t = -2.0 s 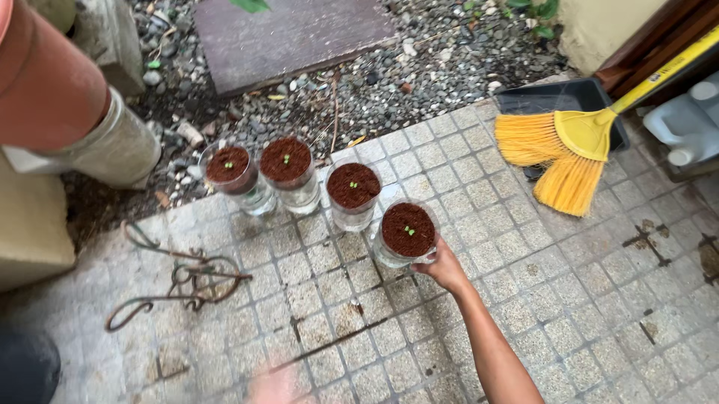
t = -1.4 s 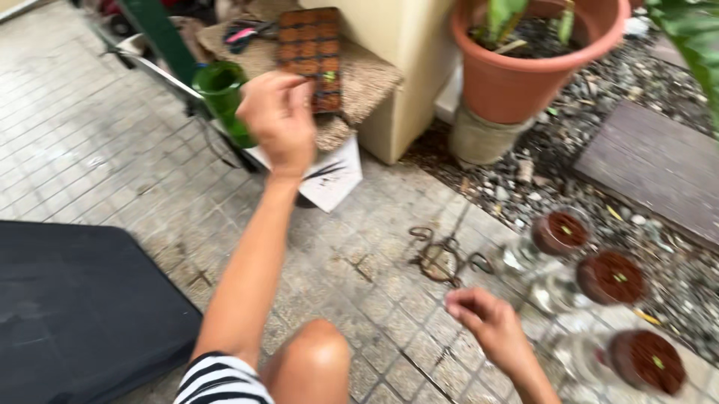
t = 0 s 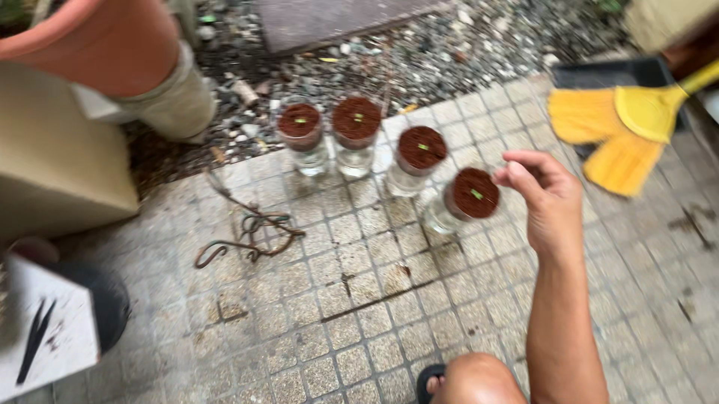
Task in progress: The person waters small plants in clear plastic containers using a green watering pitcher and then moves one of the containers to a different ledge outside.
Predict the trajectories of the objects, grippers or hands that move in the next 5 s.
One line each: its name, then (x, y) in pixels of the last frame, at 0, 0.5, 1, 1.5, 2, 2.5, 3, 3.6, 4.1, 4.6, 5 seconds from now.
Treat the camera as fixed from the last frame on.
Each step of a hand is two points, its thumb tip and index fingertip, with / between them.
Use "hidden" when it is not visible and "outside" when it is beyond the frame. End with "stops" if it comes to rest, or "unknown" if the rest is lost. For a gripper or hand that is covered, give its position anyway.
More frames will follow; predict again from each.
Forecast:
green watering pitcher with long spout: hidden hidden hidden (326, 262) (334, 270) (343, 263) (354, 260) (348, 255) (362, 245) (368, 242) (375, 242)
right hand: (514, 164)/(510, 153) (501, 174)/(504, 162) (467, 226)/(507, 163) (463, 224)/(502, 171) (461, 223)/(498, 169) (461, 222)/(497, 170) (459, 221)/(498, 168) (460, 224)/(482, 187) (459, 224)/(473, 205) (456, 223)/(468, 198) (456, 223)/(468, 199)

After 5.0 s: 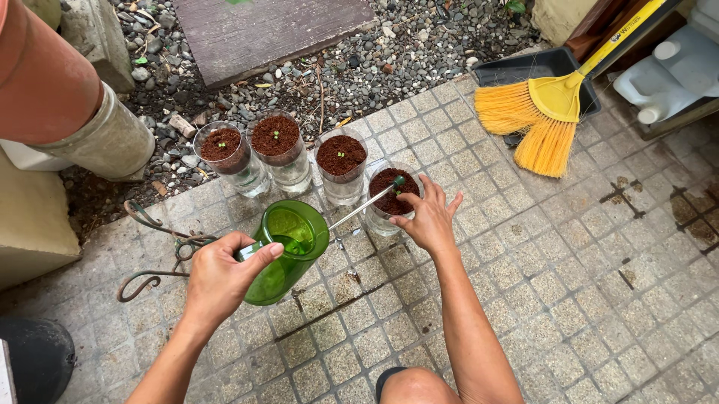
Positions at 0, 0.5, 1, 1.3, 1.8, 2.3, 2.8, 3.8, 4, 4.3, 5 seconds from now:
left hand: (279, 249)/(260, 257) (281, 246)/(262, 254) (276, 248)/(258, 256) (267, 258)/(249, 265) (269, 267)/(254, 273) (277, 268)/(261, 271) (287, 263)/(270, 264) (291, 254)/(272, 260) (291, 254)/(272, 260) (286, 253)/(268, 260) (285, 254)/(266, 262)
right hand: (388, 226)/(399, 201) (388, 226)/(397, 199) (388, 226)/(398, 198) (388, 226)/(401, 195) (388, 226)/(405, 190) (396, 229)/(411, 181) (400, 230)/(413, 185) (400, 220)/(411, 198) (400, 219)/(406, 204) (399, 218)/(401, 199) (400, 218)/(398, 197)

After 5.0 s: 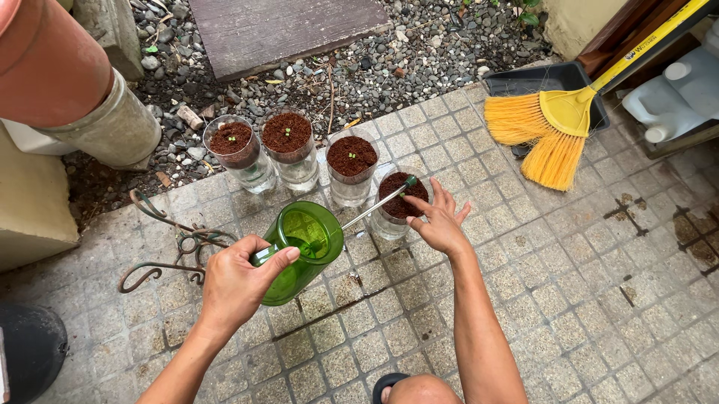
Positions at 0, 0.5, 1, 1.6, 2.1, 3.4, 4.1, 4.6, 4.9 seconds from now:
green watering pitcher with long spout: (299, 250) (297, 251) (296, 252) (297, 250) (302, 251) (314, 248) (311, 247) (278, 243) (253, 235)
left hand: (295, 253)/(274, 259) (293, 253)/(272, 261) (292, 253)/(271, 263) (288, 251)/(274, 260) (299, 252)/(281, 259) (311, 256)/(294, 260) (308, 254)/(288, 258) (258, 243)/(252, 258) (244, 232)/(233, 248)
right hand: (407, 223)/(406, 201) (407, 224)/(410, 202) (426, 201)/(432, 189) (434, 199)/(433, 188) (443, 202)/(435, 192) (452, 201)/(443, 191) stops

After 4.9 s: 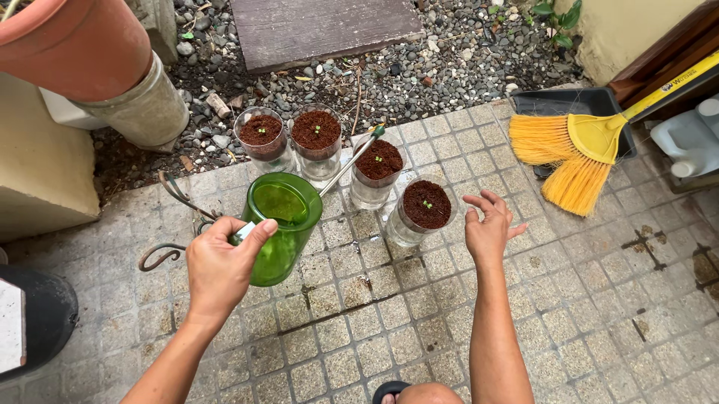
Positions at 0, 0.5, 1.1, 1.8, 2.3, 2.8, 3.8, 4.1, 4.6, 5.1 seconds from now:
green watering pitcher with long spout: (279, 228) (274, 234) (288, 237) (294, 225) (283, 235) (300, 226) (297, 226) (289, 226) (295, 221) (254, 231)
left hand: (272, 225)/(257, 239) (270, 227)/(252, 241) (284, 233)/(267, 245) (291, 220)/(274, 232) (280, 232)/(261, 242) (297, 223)/(279, 233) (293, 223)/(276, 234) (287, 221)/(269, 230) (292, 218)/(274, 227) (234, 219)/(230, 235)

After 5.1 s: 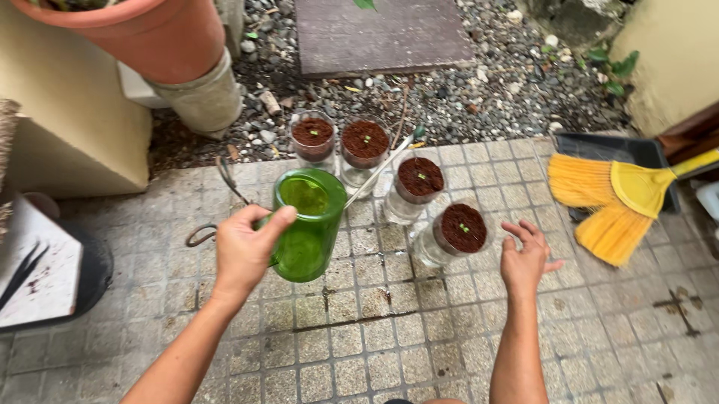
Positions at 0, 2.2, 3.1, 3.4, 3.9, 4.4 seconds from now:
clear plastic container with soil and seedling: (453, 235) (453, 235) (453, 235) (448, 244) (451, 244) (417, 271)
green watering pitcher with long spout: (306, 226) outside hidden hidden hidden hidden
left hand: (291, 211)/(282, 225) outside (365, 292)/(366, 256) (421, 281)/(412, 228) (433, 276)/(429, 222) (396, 297)/(390, 241)

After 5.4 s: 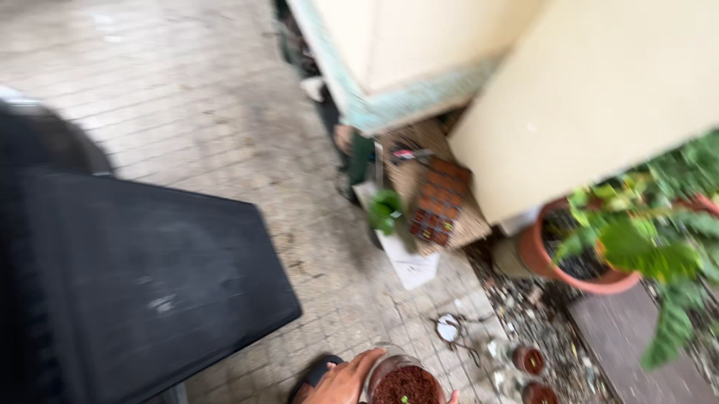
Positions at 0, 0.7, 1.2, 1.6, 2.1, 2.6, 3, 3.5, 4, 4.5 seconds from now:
clear plastic container with soil and seedling: (402, 382) (169, 352) (64, 27) outside outside outside outside outside outside outside
left hand: (382, 399)/(378, 346) outside/(106, 317) (102, 109)/outside outside outside outside outside outside outside outside
right hand: (407, 388)/(425, 358) (278, 350)/(284, 283) (212, 171)/(199, 83) outside outside outside outside outside outside outside

